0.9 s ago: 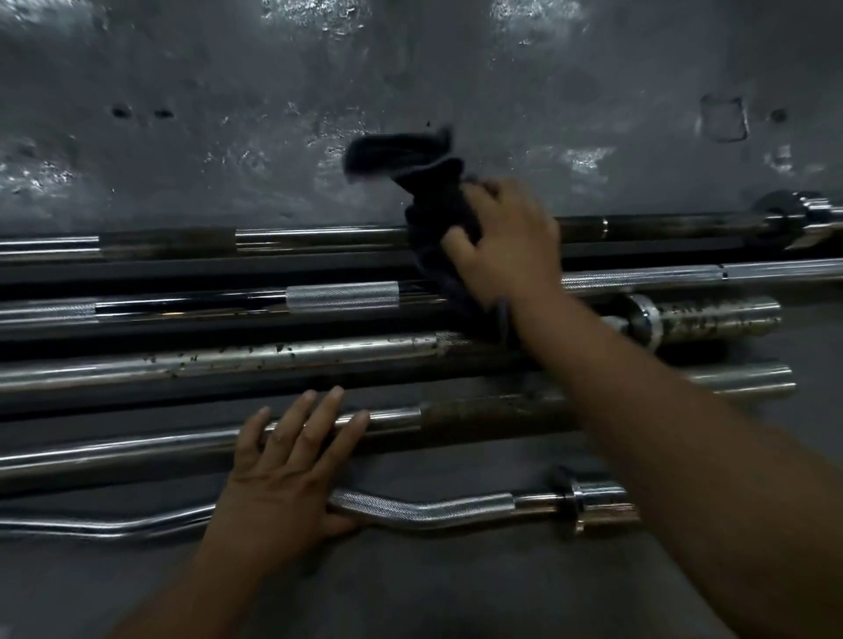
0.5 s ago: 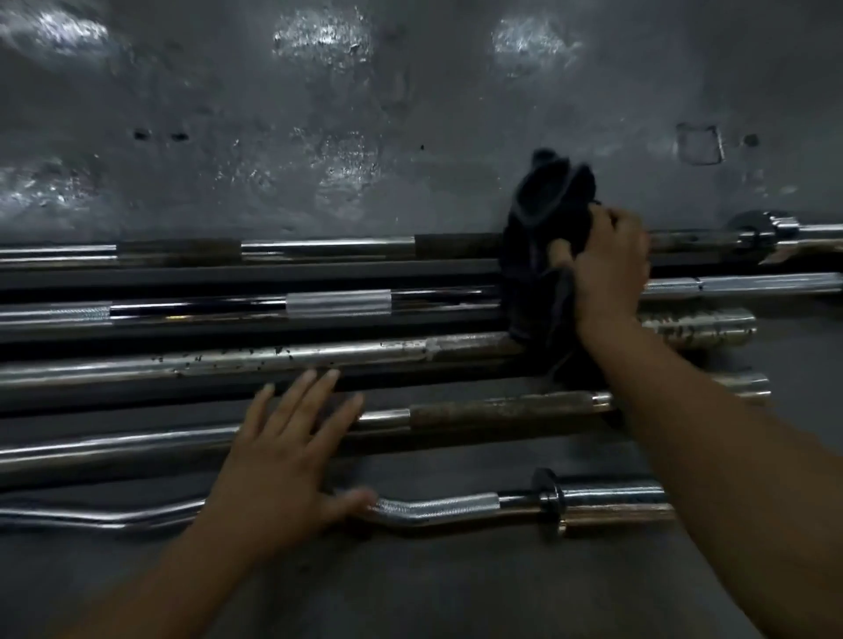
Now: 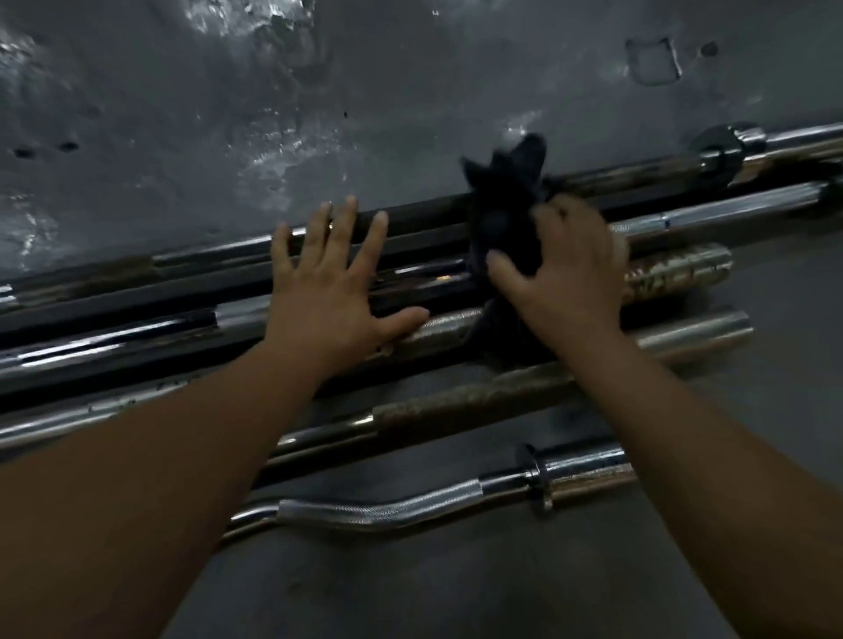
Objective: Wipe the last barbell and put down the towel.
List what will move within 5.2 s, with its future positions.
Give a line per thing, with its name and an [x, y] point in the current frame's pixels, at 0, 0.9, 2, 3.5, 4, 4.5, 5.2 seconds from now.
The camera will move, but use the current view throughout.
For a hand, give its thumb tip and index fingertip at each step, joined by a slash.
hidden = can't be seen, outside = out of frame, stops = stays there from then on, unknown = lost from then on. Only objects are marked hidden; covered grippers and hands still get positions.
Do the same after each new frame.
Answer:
dark towel: [507, 244] [563, 348] [610, 240] [426, 262] [427, 272] [259, 192] hidden
left hand: [421, 310]/[376, 213] [400, 276]/[375, 211] [461, 482]/[448, 393] [410, 357]/[371, 268] [375, 367]/[345, 260] [210, 301]/[129, 139] unknown
right hand: [493, 261]/[527, 219] [580, 369]/[599, 309] [646, 202]/[665, 184] [414, 337]/[440, 271] [414, 386]/[432, 279] [320, 245]/[275, 178] unknown

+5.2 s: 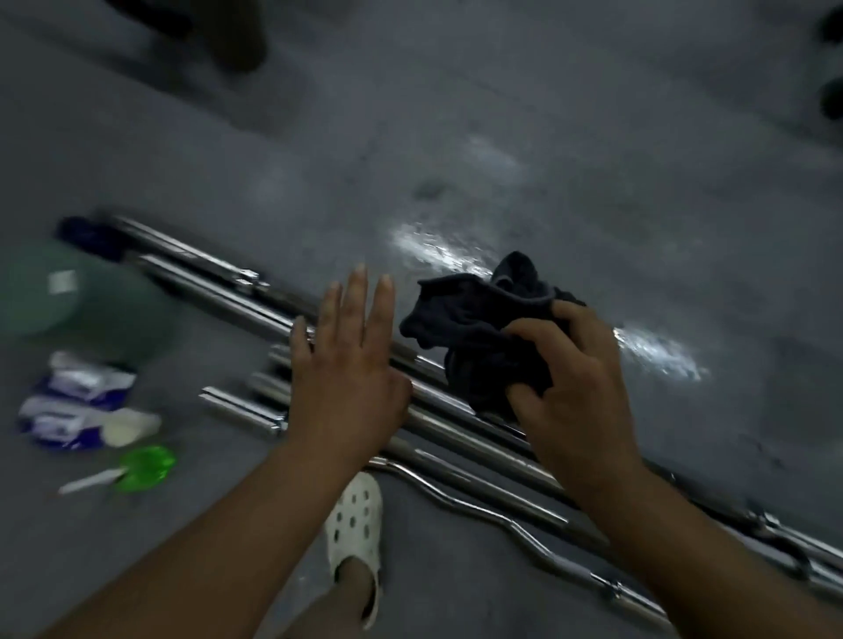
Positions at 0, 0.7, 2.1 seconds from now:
dark towel: [485, 329] outside outside
left hand: [392, 380]/[377, 280] outside outside
right hand: [521, 382]/[507, 329] outside outside

